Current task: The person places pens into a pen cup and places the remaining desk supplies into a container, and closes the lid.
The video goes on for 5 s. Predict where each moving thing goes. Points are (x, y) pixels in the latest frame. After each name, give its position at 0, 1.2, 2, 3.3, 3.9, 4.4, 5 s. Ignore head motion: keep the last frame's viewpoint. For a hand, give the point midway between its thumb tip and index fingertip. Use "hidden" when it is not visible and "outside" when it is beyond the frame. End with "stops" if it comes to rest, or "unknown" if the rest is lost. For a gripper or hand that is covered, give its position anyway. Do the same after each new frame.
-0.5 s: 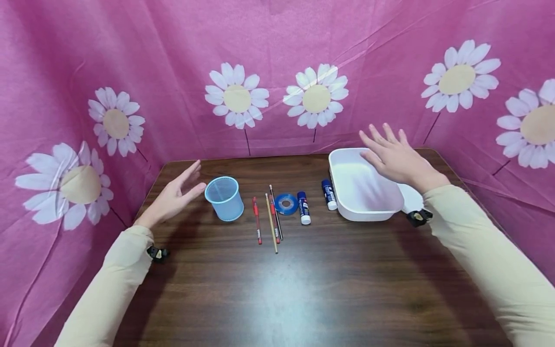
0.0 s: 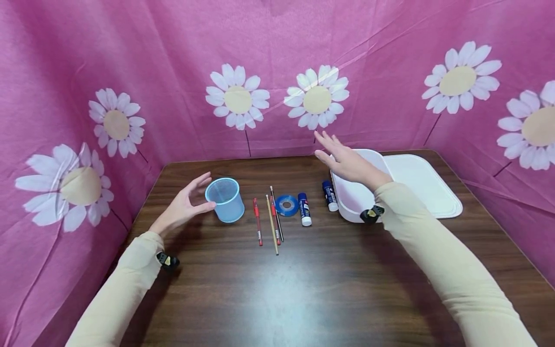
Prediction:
black pencil: (277, 214) (277, 217) (279, 216) (263, 203) (235, 172) (231, 180) (231, 186)
right hand: (321, 143) (272, 185) (273, 193) (264, 170) (252, 142) (241, 157) (238, 165)

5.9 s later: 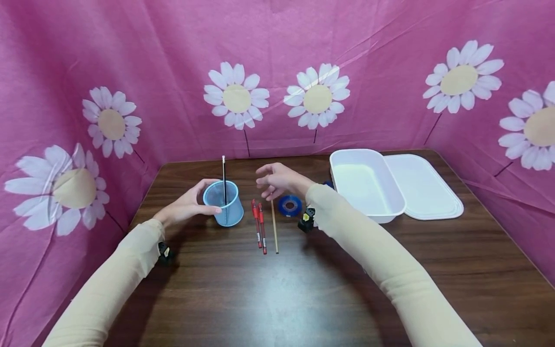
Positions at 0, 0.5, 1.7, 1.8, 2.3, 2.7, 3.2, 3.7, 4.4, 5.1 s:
yellow pencil: (274, 224) (274, 224) (279, 218) (278, 218) (258, 207) (251, 201) (241, 189) (233, 168) (233, 182) (232, 187)
right hand: (262, 178) (274, 203) (270, 201) (269, 200) (257, 186) (254, 178) (249, 165) (244, 148) (235, 166) (236, 173)

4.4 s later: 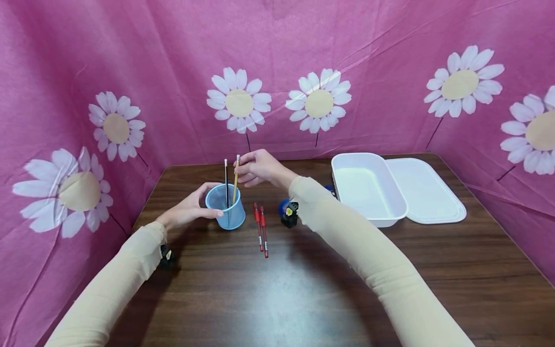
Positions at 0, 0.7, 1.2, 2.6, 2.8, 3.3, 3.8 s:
red pen: (265, 232) (265, 232) (265, 232) (268, 234) (266, 233) (266, 231) (254, 224)
right hand: (237, 169) (238, 176) (244, 180) (262, 219) (262, 219) (260, 213) (254, 198)

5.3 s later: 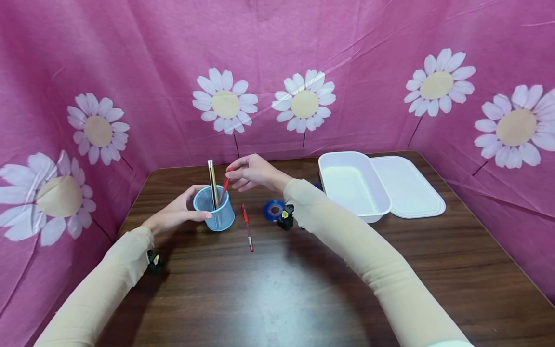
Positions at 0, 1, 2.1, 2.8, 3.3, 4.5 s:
red pen: (248, 227) (248, 227) (248, 227) (251, 224) (253, 223) (229, 182)
right hand: (229, 174) (227, 178) (244, 215) (247, 209) (247, 212) (235, 162)

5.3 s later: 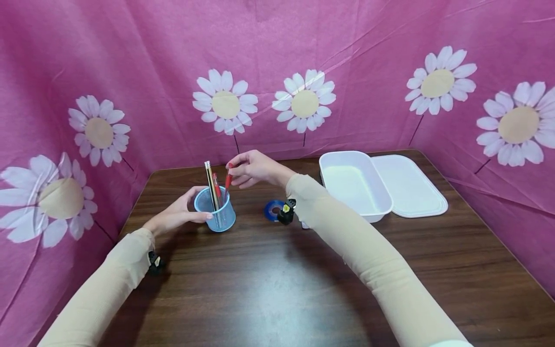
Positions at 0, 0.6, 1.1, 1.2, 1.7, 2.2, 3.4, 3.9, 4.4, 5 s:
blue and white glue stick: (304, 211) (304, 211) (304, 211) (304, 211) (304, 211) (304, 211) (309, 211) (306, 210) (325, 187) (357, 165)
left hand: (214, 203) (213, 203) (213, 202) (212, 199) (261, 200) (307, 207) (317, 209) (312, 204) (334, 179) (366, 155)
right hand: (231, 171) (232, 179) (239, 179) (244, 176) (317, 166) (393, 183) (391, 193) stops

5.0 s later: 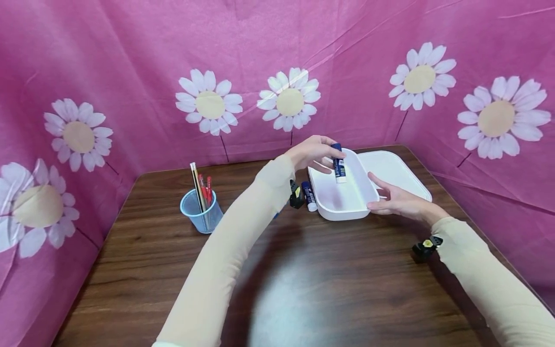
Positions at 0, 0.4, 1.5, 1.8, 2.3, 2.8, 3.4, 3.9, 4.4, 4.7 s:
blue and white glue stick: (338, 163) (350, 160) (353, 185) stops
left hand: (350, 152) (361, 150) (362, 175) (361, 176) (360, 173) (332, 163) (278, 184) (274, 202) (277, 208) (276, 207)

